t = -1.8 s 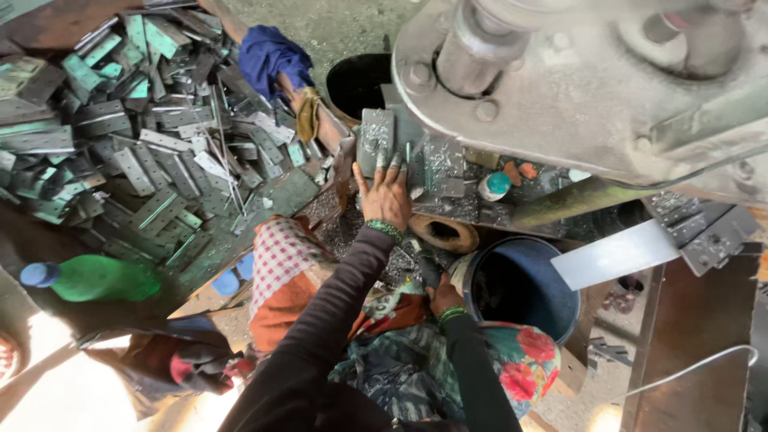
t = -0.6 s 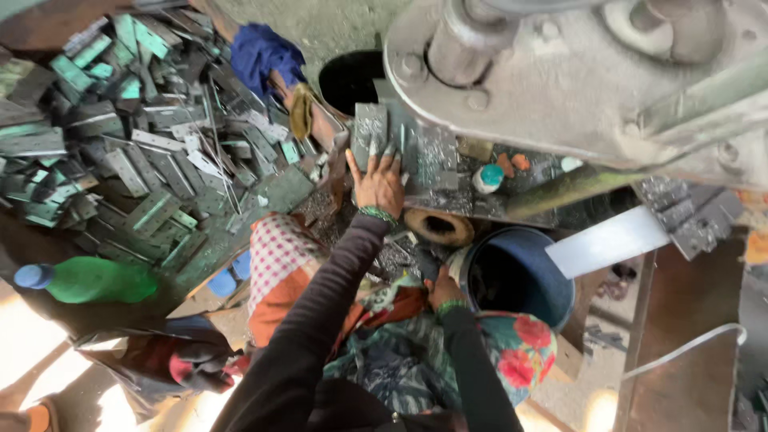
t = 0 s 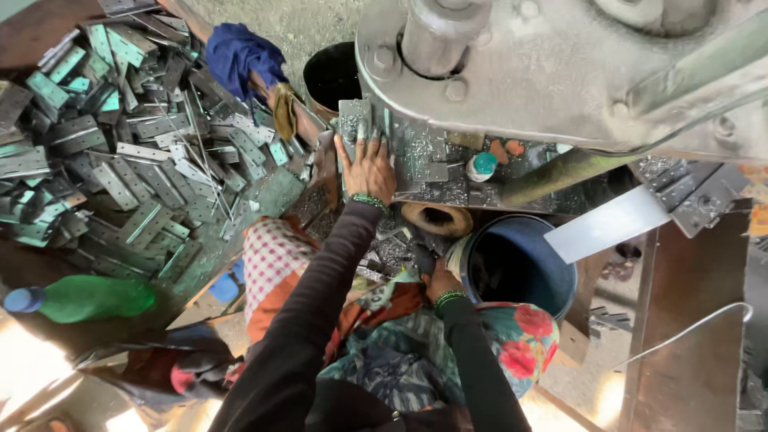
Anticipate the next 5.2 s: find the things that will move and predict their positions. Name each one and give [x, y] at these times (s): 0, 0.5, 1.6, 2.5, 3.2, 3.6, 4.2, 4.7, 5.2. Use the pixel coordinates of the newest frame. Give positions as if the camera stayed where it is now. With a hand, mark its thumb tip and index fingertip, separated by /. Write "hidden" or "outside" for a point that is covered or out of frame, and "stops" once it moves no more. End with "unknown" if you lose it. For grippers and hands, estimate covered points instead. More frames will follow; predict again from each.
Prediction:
metal lever with black grip: [422, 256] [419, 252] [424, 242] [421, 249] [426, 245] [421, 254] [422, 252] [425, 235] [430, 235]
steel hinge: [378, 139] [374, 125] [398, 166] [384, 155] [383, 140] [381, 133] [381, 126] hidden hidden
left hand: [384, 168]/[380, 149] [379, 142]/[380, 119] [406, 194]/[394, 168] [386, 187]/[381, 167] [387, 167]/[383, 142] [384, 168]/[377, 164] [379, 164]/[390, 133] [200, 229]/[171, 213] [173, 214]/[134, 193]
right hand: [426, 278]/[443, 257] [419, 271]/[437, 253] [430, 268]/[447, 251] [427, 275]/[444, 259] [433, 272]/[448, 257] [422, 274]/[441, 254] [423, 270]/[443, 254] [435, 265]/[449, 251] [437, 264]/[455, 251]

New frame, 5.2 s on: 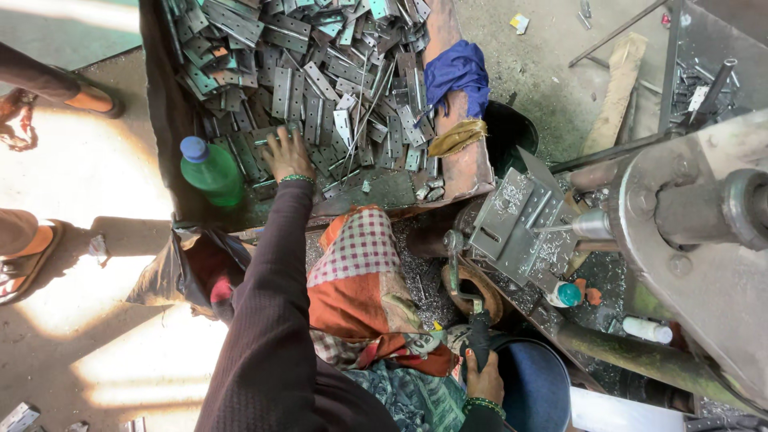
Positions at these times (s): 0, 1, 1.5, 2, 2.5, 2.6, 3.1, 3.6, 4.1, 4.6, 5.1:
metal lever with black grip: [478, 322] [473, 321] [472, 322] [473, 323] [470, 328] [470, 328] [466, 331] [488, 325] [488, 324] [465, 331] [459, 331]
steel hinge: hidden hidden hidden [269, 177] [345, 178] [408, 197] [510, 258] [513, 249] [515, 248] [511, 247] [513, 237]
left hand: [304, 154]/[292, 116] [293, 183]/[293, 148] [291, 185]/[288, 171] [283, 196]/[287, 170] [358, 189]/[340, 170] [417, 210]/[409, 188] [493, 276]/[501, 253] [509, 279]/[514, 237] [505, 275]/[510, 242] [495, 266]/[514, 240] [504, 258]/[516, 235]
right hand: [469, 351]/[487, 350] [462, 351]/[479, 352] [462, 351]/[480, 350] [465, 349]/[480, 350] [461, 351]/[478, 351] [460, 351]/[477, 350] [456, 351]/[472, 350] [480, 352]/[499, 348] [486, 353]/[503, 351] [460, 355]/[480, 351] [450, 354]/[472, 348]

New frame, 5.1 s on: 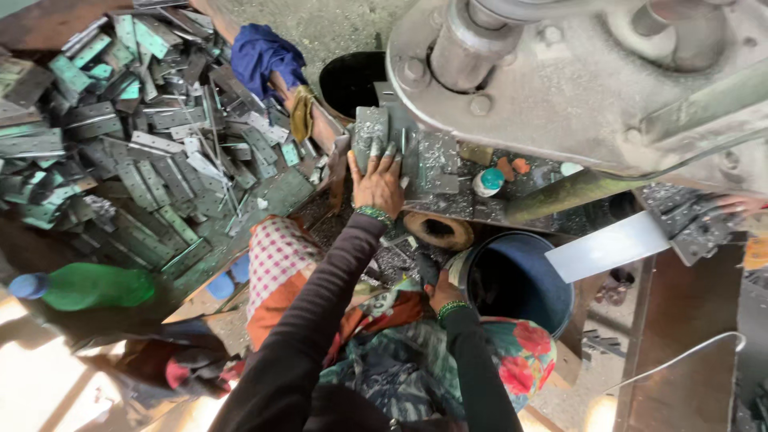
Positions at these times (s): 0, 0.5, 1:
steel hinge: [395, 158] [393, 142] [391, 131]
left hand: [399, 181]/[397, 155] [392, 173]/[395, 145] [399, 151]/[401, 126]

